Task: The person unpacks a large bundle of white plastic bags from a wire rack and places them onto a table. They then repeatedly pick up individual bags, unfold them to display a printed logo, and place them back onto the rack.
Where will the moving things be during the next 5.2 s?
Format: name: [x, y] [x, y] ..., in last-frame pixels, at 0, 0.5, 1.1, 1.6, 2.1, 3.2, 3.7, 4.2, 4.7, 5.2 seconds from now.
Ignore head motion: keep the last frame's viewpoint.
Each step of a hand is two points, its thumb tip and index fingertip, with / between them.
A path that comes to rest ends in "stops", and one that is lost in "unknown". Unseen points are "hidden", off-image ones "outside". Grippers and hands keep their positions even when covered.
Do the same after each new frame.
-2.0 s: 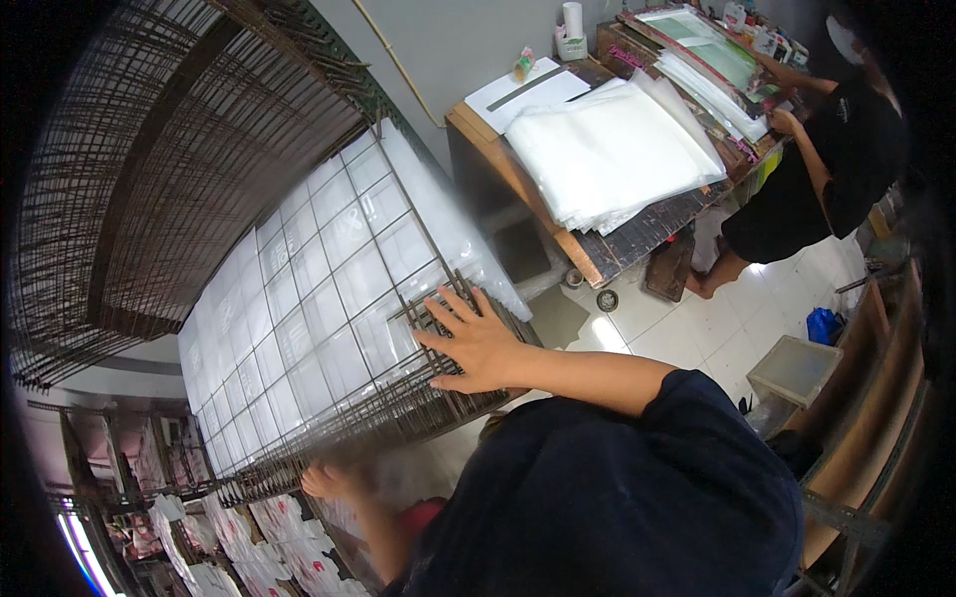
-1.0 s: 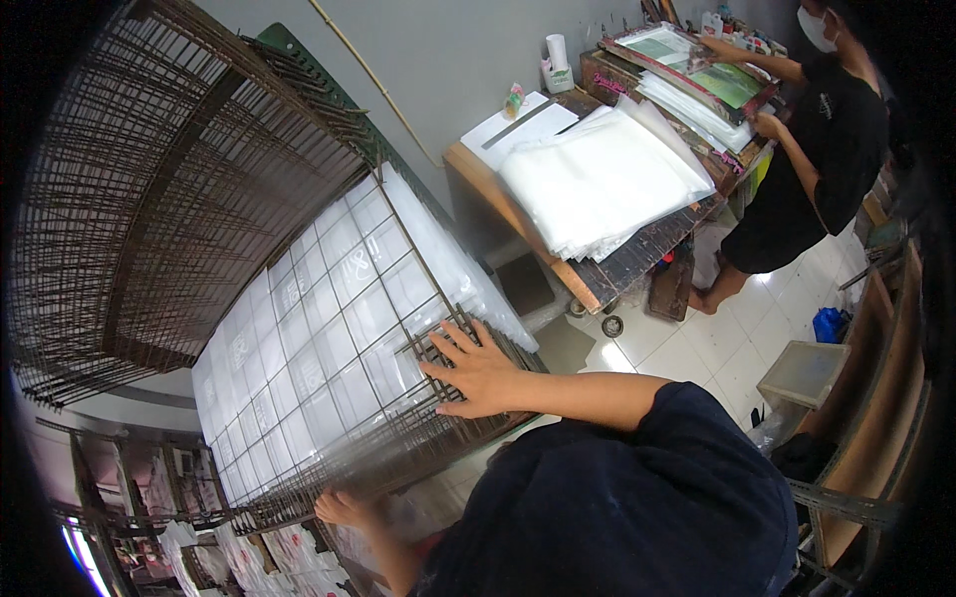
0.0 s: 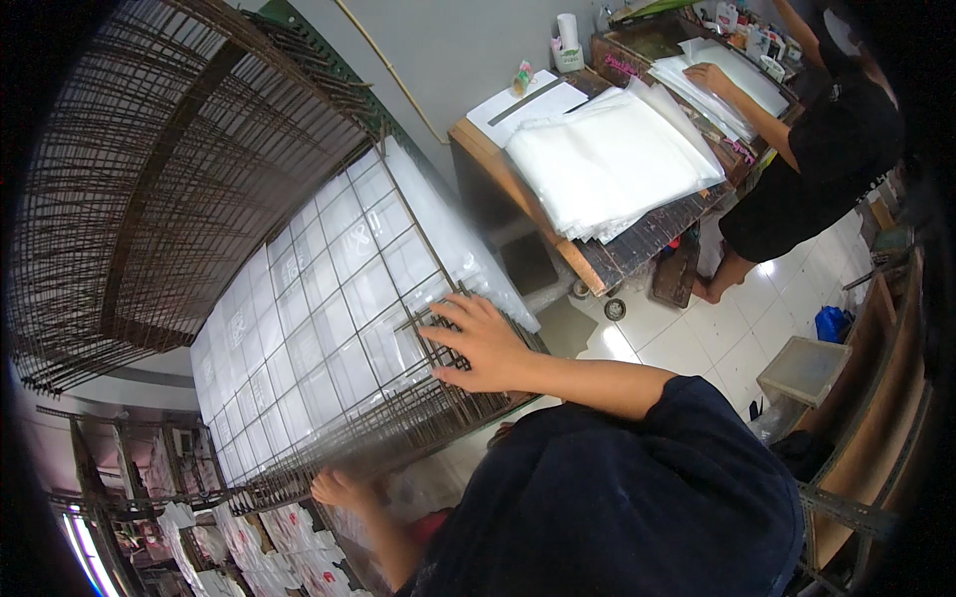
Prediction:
translucent white plastic bag with logo: hidden [651, 115] [606, 157] [596, 116] [210, 365] [332, 233] [322, 236] [319, 239] [314, 247] [286, 269]
left hand: [334, 470]/[331, 471] [338, 468]/[333, 470] [344, 469]/[338, 472] [349, 460]/[340, 464] [360, 461]/[343, 461] [388, 459]/[363, 454] [389, 458]/[362, 454] [387, 460]/[361, 455] [383, 462]/[360, 455] [375, 471]/[359, 461]
right hand: [441, 371]/[428, 333] [663, 191]/[638, 185] [651, 175]/[657, 174] [558, 46]/[543, 14] [163, 377]/[141, 357] [387, 177]/[379, 159] [380, 183]/[369, 171] [379, 183]/[372, 170] [377, 183]/[370, 169] [376, 206]/[365, 193]

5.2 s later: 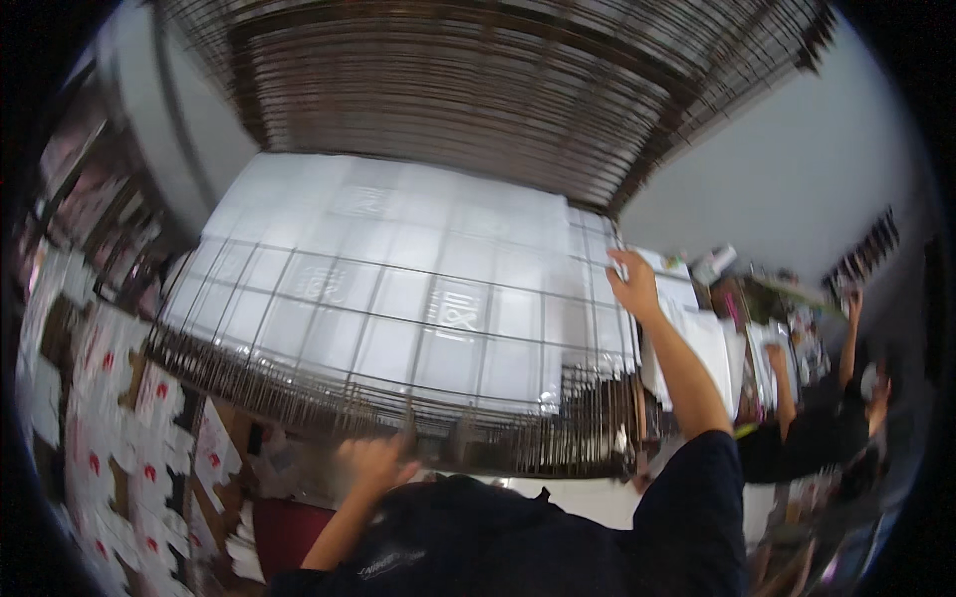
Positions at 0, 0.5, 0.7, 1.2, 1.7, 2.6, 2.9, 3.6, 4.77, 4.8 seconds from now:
translucent white plastic bag with logo: hidden [749, 350] [749, 350] [744, 356] [707, 356] [729, 370] [762, 358] [322, 311] [224, 275] [226, 276]
left hand: [417, 462]/[392, 438] [390, 451]/[366, 431] [382, 445]/[357, 427] [381, 436]/[361, 432] [400, 437]/[377, 433] [376, 440]/[356, 431] [461, 422]/[433, 407] [214, 414]/[317, 366] [180, 344]/[147, 347] [191, 351]/[155, 348]
right hand: [612, 271]/[611, 255] [691, 383]/[695, 380] [676, 409]/[679, 413] [673, 371]/[679, 378] [684, 399]/[685, 405] [736, 379]/[734, 380] [774, 316]/[786, 287] [359, 223]/[326, 75] [286, 307]/[294, 270] [288, 308]/[296, 272]

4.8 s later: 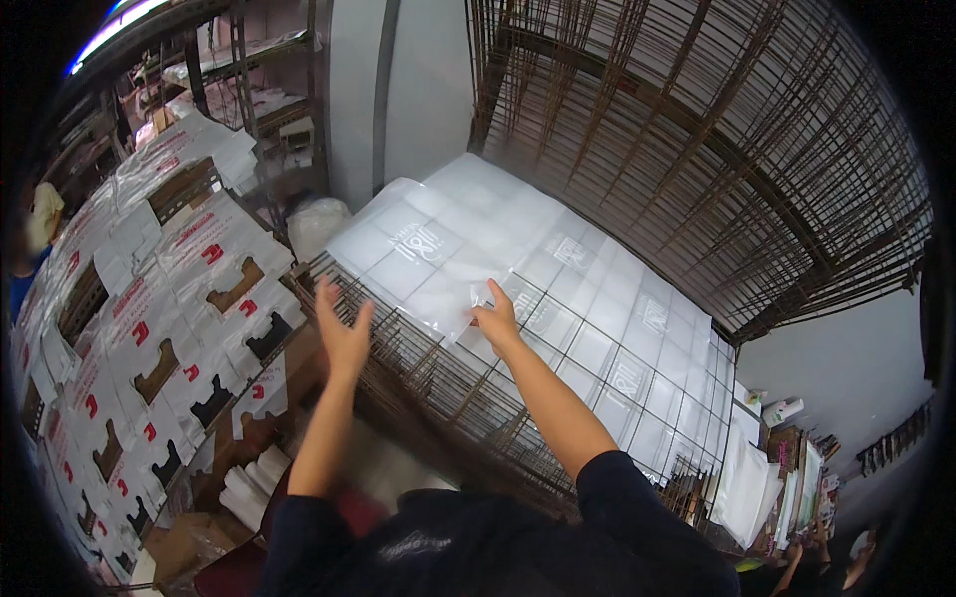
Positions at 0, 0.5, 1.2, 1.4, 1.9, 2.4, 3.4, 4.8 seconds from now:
translucent white plastic bag with logo: hidden hidden hidden hidden hidden [812, 486] [758, 492] [814, 449]
left hand: [369, 304]/[324, 279] [404, 346]/[386, 321] [400, 345]/[388, 327] [400, 346]/[388, 327] [384, 348]/[376, 329] [365, 375]/[353, 353] [420, 494]/[404, 478] [668, 483]/[693, 527]
right hand: [473, 312]/[489, 282] [473, 304]/[490, 280] [468, 305]/[484, 285] [466, 305]/[485, 283] [521, 362]/[516, 319] [722, 465]/[735, 450] [712, 500]/[717, 496] [864, 399]/[869, 359]

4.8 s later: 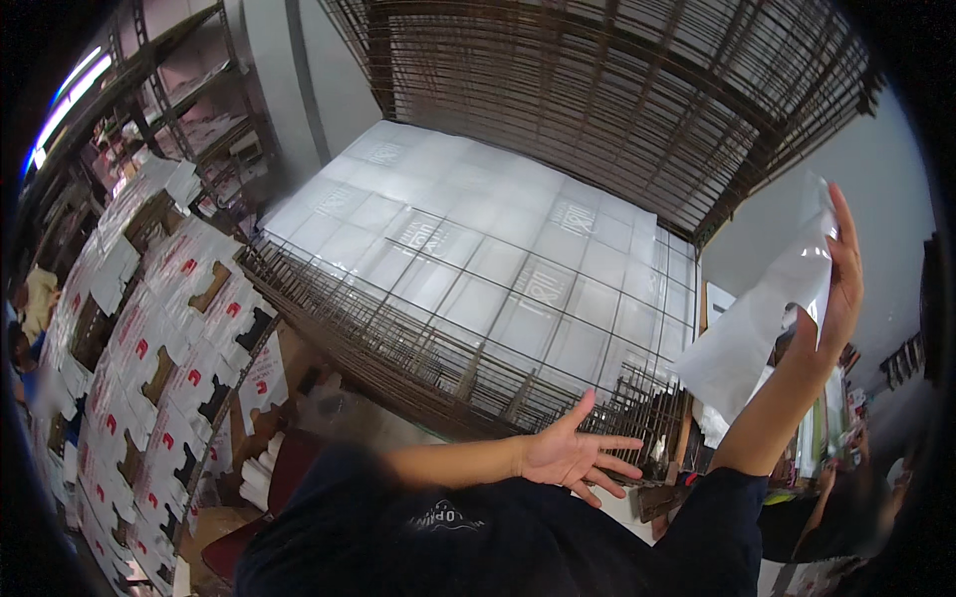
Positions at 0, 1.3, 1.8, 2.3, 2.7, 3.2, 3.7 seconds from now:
translucent white plastic bag with logo: [765, 316] [415, 200] [430, 239] stops
left hand: [588, 390]/[643, 446] [327, 230]/[322, 218] [335, 255]/[330, 241] [312, 287]/[293, 271] [343, 317]/[329, 301] [346, 323]/[332, 307] [432, 350]/[423, 326]
right hand: [833, 240]/[825, 186] [534, 272]/[547, 237] [516, 294]/[525, 272] [509, 296]/[519, 275] [505, 296]/[515, 273] [496, 294]/[508, 271] [534, 329]/[542, 300]

